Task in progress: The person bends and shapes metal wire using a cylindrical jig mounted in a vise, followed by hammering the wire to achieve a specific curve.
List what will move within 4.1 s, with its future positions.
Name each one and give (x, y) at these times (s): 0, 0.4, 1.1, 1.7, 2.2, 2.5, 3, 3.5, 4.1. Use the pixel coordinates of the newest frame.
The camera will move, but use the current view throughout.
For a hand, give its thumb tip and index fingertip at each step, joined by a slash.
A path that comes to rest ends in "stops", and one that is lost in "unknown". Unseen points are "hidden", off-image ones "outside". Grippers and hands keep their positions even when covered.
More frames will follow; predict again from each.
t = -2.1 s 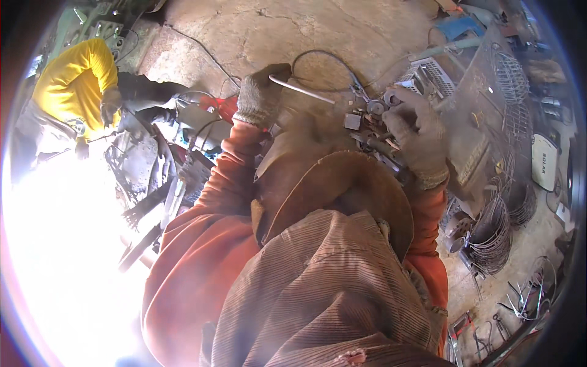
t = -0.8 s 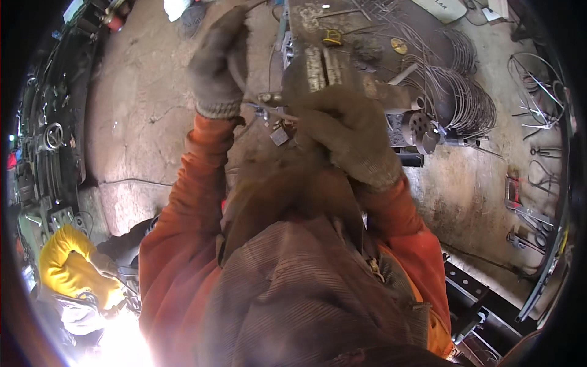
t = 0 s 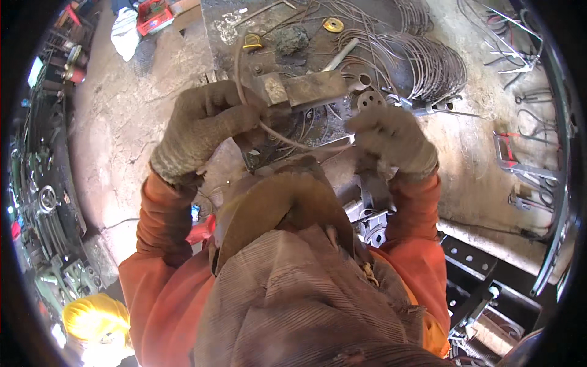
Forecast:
curved metal wire: (262, 126) (303, 142) (299, 123) (299, 130) (266, 155) (227, 191) (224, 181) (228, 179) (229, 181)
steel hammer: (341, 55) (343, 56) (348, 59) (383, 36) (359, 70) (350, 85) stops
left hand: (250, 110)/(255, 106) (284, 146)/(285, 141) (284, 128)/(290, 124) (285, 136)/(289, 131) (241, 170)/(242, 159) (223, 187)/(220, 183) (213, 194)/(219, 193) (230, 205)/(219, 189) (233, 204)/(222, 188)
right hand: (360, 129)/(353, 118) (335, 62)/(324, 56) (354, 73)/(346, 55) (373, 69)/(370, 42) (355, 88)/(350, 65) (350, 91)/(343, 71) stops

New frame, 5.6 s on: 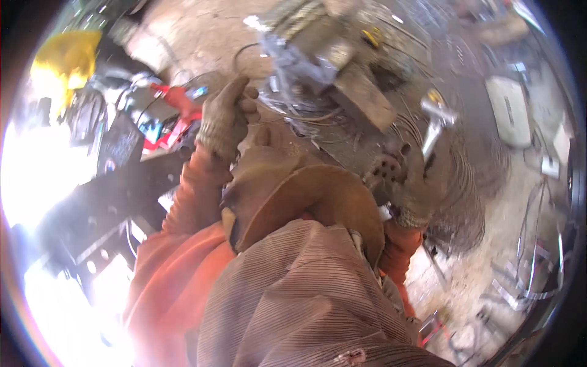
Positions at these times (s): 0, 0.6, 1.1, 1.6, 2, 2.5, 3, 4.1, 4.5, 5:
curved metal wire: (284, 113) (254, 102) (255, 103) (211, 83) (296, 141) (278, 106) (251, 98) (329, 117) (328, 116) (304, 111)
steel hammer: (433, 133) (396, 141) (396, 144) (394, 147) (381, 143) (379, 165) (386, 146) (409, 149) (408, 115) (419, 141)
left hand: (244, 80)/(254, 82) (229, 104)/(231, 103) (229, 103)/(235, 100) (221, 90)/(231, 82) (273, 160)/(287, 143) (242, 102)/(246, 89) (220, 102)/(225, 91) (330, 135)/(322, 150) (330, 130)/(319, 148) (297, 139)/(296, 138)
right hand: (415, 150)/(431, 132) (390, 148)/(402, 129) (391, 148)/(403, 130) (388, 152)/(401, 132) (318, 147)/(315, 111) (304, 127)/(307, 98) (329, 138)/(342, 109) (401, 155)/(409, 143) (406, 148)/(426, 121) (402, 160)/(418, 141)

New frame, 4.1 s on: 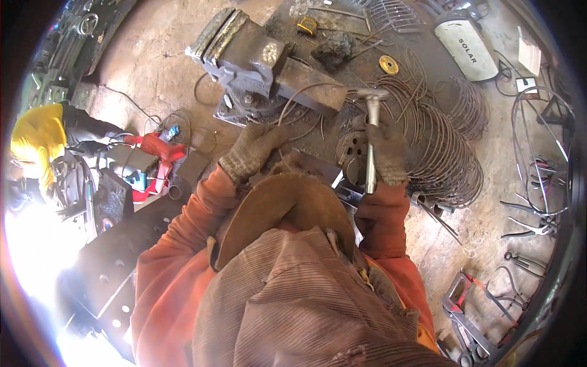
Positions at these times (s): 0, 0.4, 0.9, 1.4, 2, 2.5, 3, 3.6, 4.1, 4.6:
curved metal wire: (283, 115) (281, 114) (257, 118) (178, 123) (173, 124) (226, 124) (284, 111) (285, 117) (291, 118) (203, 73)
steel hammer: (373, 117) (349, 84) (377, 106) (363, 122) (366, 120) (363, 127) (379, 117) (344, 102) (350, 105) (361, 119)
left hand: (288, 131)/(287, 148) (287, 127)/(284, 147) (259, 146)/(259, 145) (158, 135)/(163, 129) (150, 133)/(162, 127) (182, 137)/(192, 132) (260, 110)/(252, 109) (283, 119)/(263, 116) (283, 120)/(260, 118) (195, 116)/(197, 121)
right hand: (366, 126)/(372, 112) (361, 116)/(368, 82) (367, 129)/(376, 106) (362, 135)/(361, 121) (367, 132)/(369, 114) (362, 133)/(364, 121) (367, 133)/(369, 120) (345, 123)/(351, 93) (355, 126)/(362, 98) (349, 123)/(351, 112)

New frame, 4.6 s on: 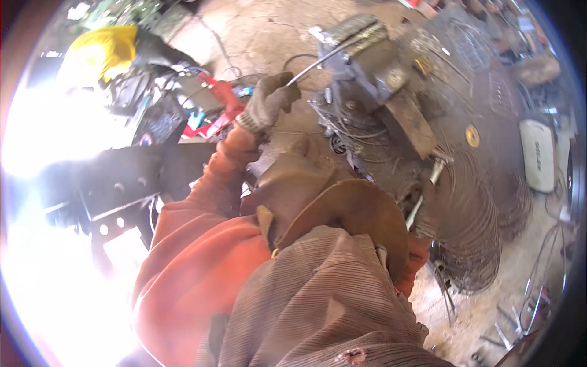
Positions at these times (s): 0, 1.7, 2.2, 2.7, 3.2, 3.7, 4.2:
curved metal wire: (326, 58) (394, 140) (390, 138) (291, 109) (285, 71) (288, 76) (288, 78)
steel hammer: (434, 176) (426, 159) (438, 169) (426, 177) stops
left hand: (299, 91)/(298, 96) (394, 149)/(375, 161) (385, 157)/(379, 162) (290, 74)/(294, 76) (269, 66)/(279, 67) stops
right hand: (423, 174)/(428, 164) (422, 176)/(439, 153) (426, 181)/(442, 164) (422, 185)/(436, 167) (416, 184)/(430, 167) stops

